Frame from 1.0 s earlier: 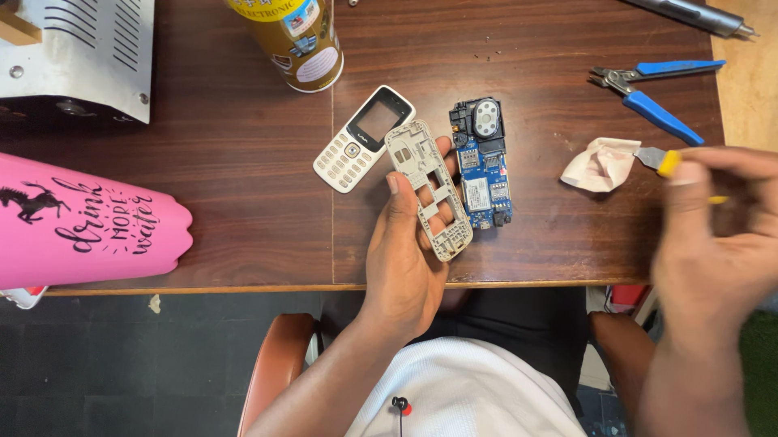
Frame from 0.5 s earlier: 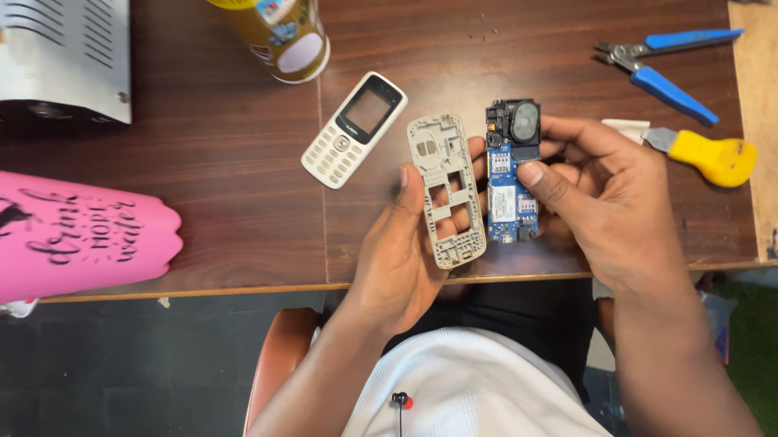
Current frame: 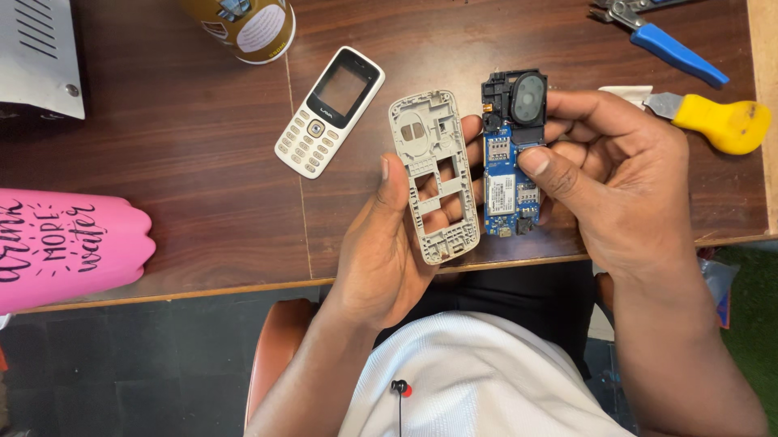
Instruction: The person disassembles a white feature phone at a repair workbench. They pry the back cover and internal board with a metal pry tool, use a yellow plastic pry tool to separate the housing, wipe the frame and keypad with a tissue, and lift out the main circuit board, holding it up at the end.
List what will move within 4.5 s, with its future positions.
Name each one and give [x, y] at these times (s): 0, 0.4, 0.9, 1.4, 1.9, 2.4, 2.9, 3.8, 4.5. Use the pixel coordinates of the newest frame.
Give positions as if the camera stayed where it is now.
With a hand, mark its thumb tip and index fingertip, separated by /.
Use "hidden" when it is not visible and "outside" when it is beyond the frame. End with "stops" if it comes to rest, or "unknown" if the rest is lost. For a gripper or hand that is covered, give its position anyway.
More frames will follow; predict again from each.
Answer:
beige plastic phone frame: [434, 177] [435, 176] [415, 142] [450, 139] stops
blue phone circuit board: [513, 153] [518, 149] [531, 143] [518, 148] [511, 152] [507, 158] [511, 163] [417, 141] [425, 147]
left hand: [381, 157]/[469, 126] [381, 154]/[468, 124] [380, 131]/[417, 89] [441, 149]/[431, 69] [504, 179]/[491, 112] [496, 183]/[492, 123] [491, 178]/[500, 135] [396, 141]/[417, 107] [415, 154]/[424, 124]
right hand: [527, 157]/[534, 99] [536, 155]/[543, 99] [551, 150]/[551, 102] [534, 150]/[533, 101] [527, 159]/[529, 104] [526, 165]/[525, 110] [519, 173]/[520, 121] [531, 123]/[515, 97] outside

